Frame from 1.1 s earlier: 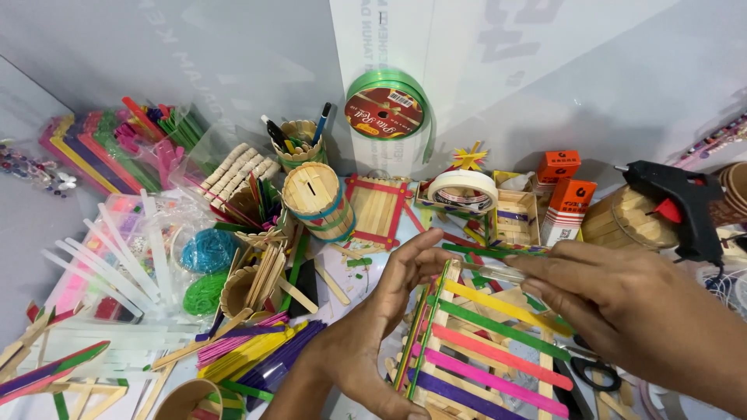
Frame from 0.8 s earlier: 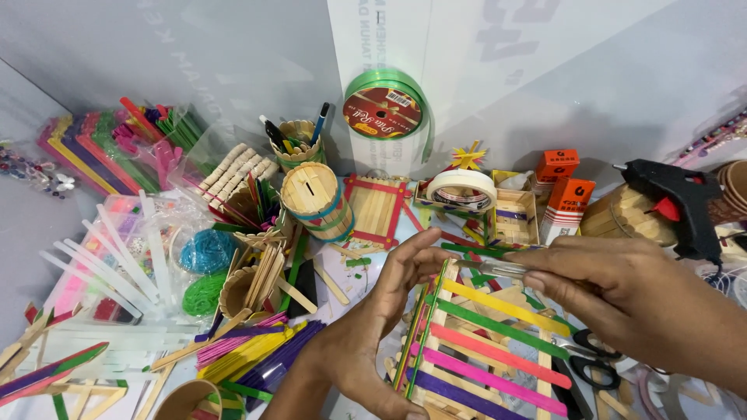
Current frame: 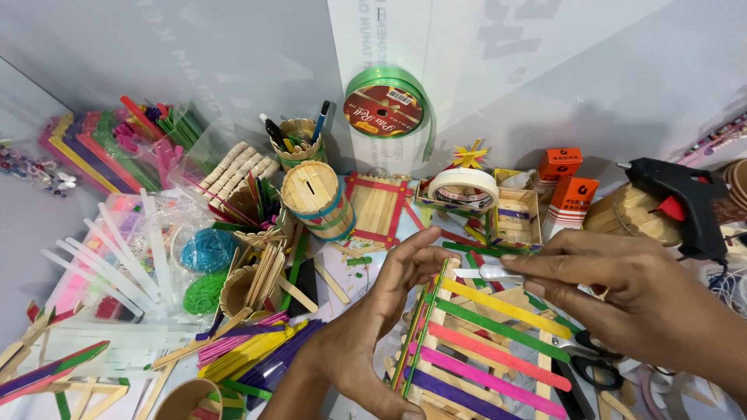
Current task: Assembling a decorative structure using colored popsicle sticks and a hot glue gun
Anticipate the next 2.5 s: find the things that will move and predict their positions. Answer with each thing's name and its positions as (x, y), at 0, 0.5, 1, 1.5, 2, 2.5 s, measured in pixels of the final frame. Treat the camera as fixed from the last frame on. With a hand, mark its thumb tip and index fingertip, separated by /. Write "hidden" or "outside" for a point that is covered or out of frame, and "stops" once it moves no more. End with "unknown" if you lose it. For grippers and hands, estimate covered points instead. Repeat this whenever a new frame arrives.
left hand: (418, 295)/(431, 230) (410, 401)/(440, 229) (410, 400)/(439, 226) (406, 388)/(436, 223) (409, 310)/(430, 227) (416, 402)/(432, 223)
right hand: (539, 289)/(500, 259) (540, 294)/(500, 265) (540, 298)/(497, 264) (530, 302)/(499, 269) (527, 301)/(494, 266) (530, 293)/(496, 260)

